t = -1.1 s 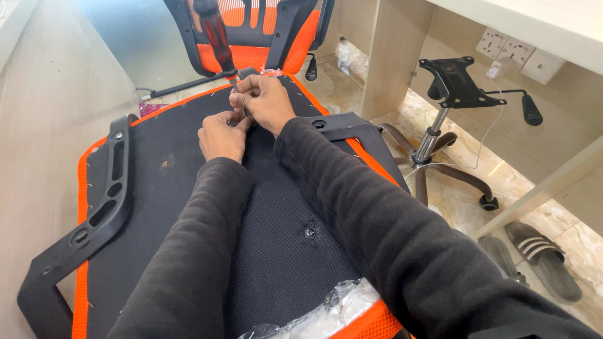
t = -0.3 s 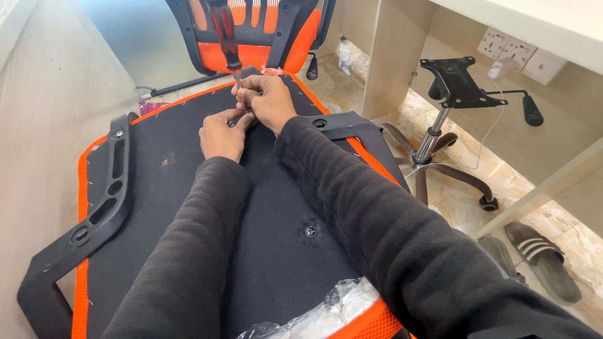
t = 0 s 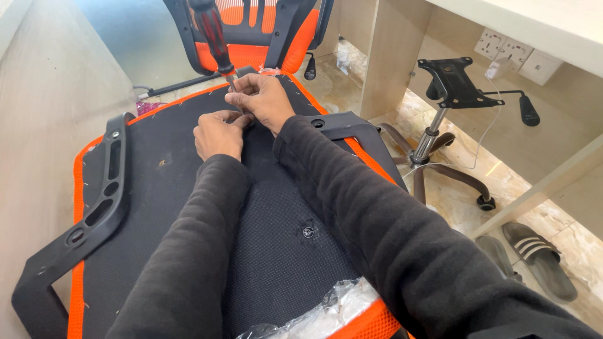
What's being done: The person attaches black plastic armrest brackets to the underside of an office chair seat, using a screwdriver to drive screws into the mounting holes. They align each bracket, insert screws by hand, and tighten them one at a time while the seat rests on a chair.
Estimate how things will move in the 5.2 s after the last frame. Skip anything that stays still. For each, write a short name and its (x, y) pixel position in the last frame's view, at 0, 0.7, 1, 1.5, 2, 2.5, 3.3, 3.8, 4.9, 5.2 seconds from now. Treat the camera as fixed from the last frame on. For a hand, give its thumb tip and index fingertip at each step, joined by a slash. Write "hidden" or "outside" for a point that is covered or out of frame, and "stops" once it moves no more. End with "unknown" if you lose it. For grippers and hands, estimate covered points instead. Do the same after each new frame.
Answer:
red and black screwdriver: (222, 59) (212, 61) (226, 56) (229, 57) (208, 61) (219, 61) (228, 58) (214, 61) (227, 54) (224, 55)

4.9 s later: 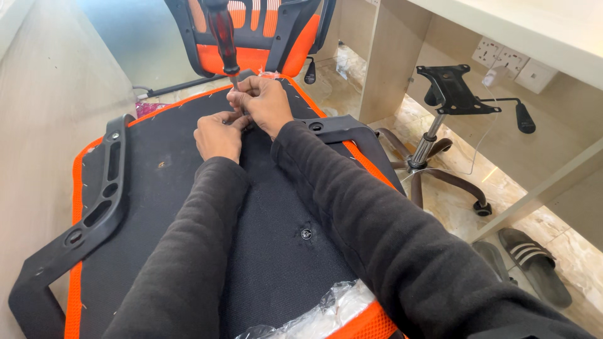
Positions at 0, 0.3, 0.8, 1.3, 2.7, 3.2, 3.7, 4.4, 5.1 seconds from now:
red and black screwdriver: (229, 59) (225, 60) (229, 60) (206, 68) (212, 64) (198, 95) (208, 119) (212, 126) (212, 124)
left hand: (248, 118)/(238, 116) (248, 117)/(240, 117) (249, 117)/(239, 114) (245, 118)/(238, 116) (238, 121)/(230, 120) (210, 129)/(214, 136) (209, 144)/(213, 157) (211, 145)/(214, 157) (213, 147)/(214, 157)
right hand: (233, 96)/(234, 93) (232, 91)/(226, 95) (235, 93)/(230, 96) (226, 102)/(231, 100) (223, 95)/(218, 102) (212, 115)/(207, 119) (244, 133)/(230, 130) (242, 135)/(231, 135) (241, 133)/(230, 130)

